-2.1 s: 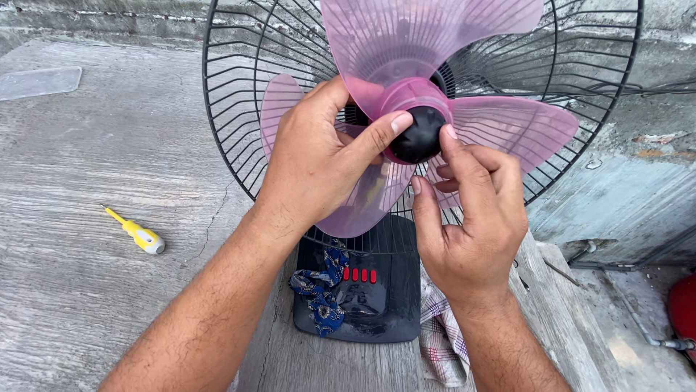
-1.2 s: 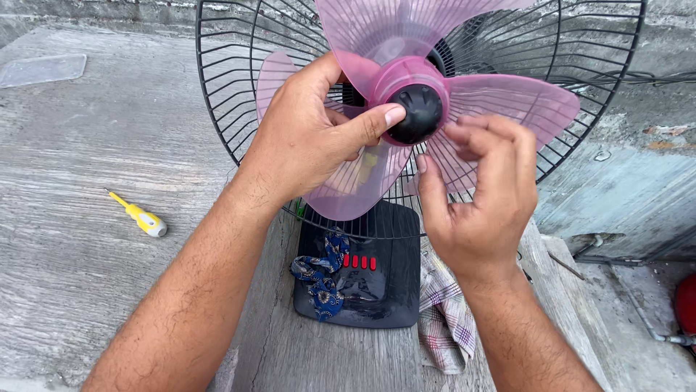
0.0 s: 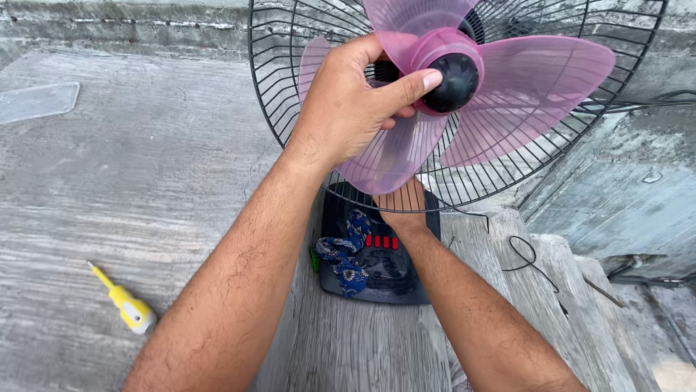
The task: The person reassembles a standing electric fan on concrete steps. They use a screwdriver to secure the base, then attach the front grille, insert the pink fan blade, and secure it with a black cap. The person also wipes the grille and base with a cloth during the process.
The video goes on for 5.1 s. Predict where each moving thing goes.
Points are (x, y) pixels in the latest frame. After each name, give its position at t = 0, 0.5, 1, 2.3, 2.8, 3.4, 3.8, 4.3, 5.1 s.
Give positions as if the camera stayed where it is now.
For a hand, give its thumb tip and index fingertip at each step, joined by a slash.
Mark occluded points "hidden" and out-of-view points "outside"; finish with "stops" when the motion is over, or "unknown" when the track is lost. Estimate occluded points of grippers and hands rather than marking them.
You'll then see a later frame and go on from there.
pink fan blade: (443, 64) (435, 66) (443, 68) (462, 68) (458, 69) (458, 67) (458, 69) stops
black electric fan with wire grille: (400, 155) (395, 152) (387, 160) (416, 160) stops
left hand: (432, 80)/(418, 49) (430, 78)/(421, 66) (434, 84)/(419, 63) (441, 113)/(427, 44) (438, 110)/(425, 42) (434, 103)/(428, 40) (432, 100)/(428, 42) (443, 93)/(424, 42) (431, 131)/(422, 48)
right hand: (373, 184)/(383, 175) (364, 195)/(387, 165) (459, 96)/(510, 37) (438, 130)/(502, 84) (446, 125)/(494, 85) (444, 129)/(494, 94) (444, 137)/(495, 88) (443, 128)/(488, 102) (471, 115)/(481, 77)

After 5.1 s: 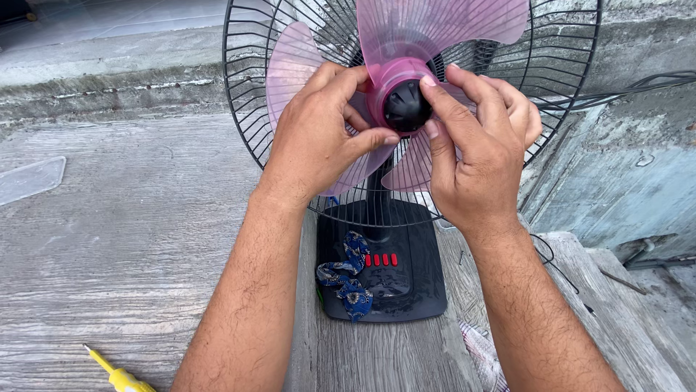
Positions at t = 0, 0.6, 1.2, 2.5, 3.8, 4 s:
right hand: (425, 124)/(425, 92) (428, 126)/(448, 99) (418, 143)/(428, 105) (408, 138)/(442, 98) (398, 150)/(429, 98) (404, 149)/(440, 97)

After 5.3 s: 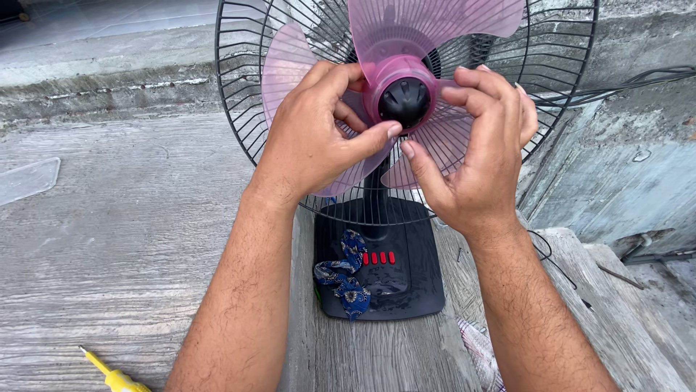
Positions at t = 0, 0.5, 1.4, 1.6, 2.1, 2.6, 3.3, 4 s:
left hand: (396, 134)/(364, 71) (390, 125)/(369, 70) (391, 122)/(364, 68) (392, 131)/(362, 72) (392, 121)/(366, 72) (389, 126)/(362, 73) (386, 111)/(361, 72) (375, 104)/(370, 79)
right hand: (401, 143)/(442, 91) (399, 142)/(435, 92) (391, 143)/(427, 88) (394, 150)/(436, 85) (392, 149)/(437, 94) (385, 154)/(421, 90) (384, 154)/(429, 91) (391, 131)/(429, 94)

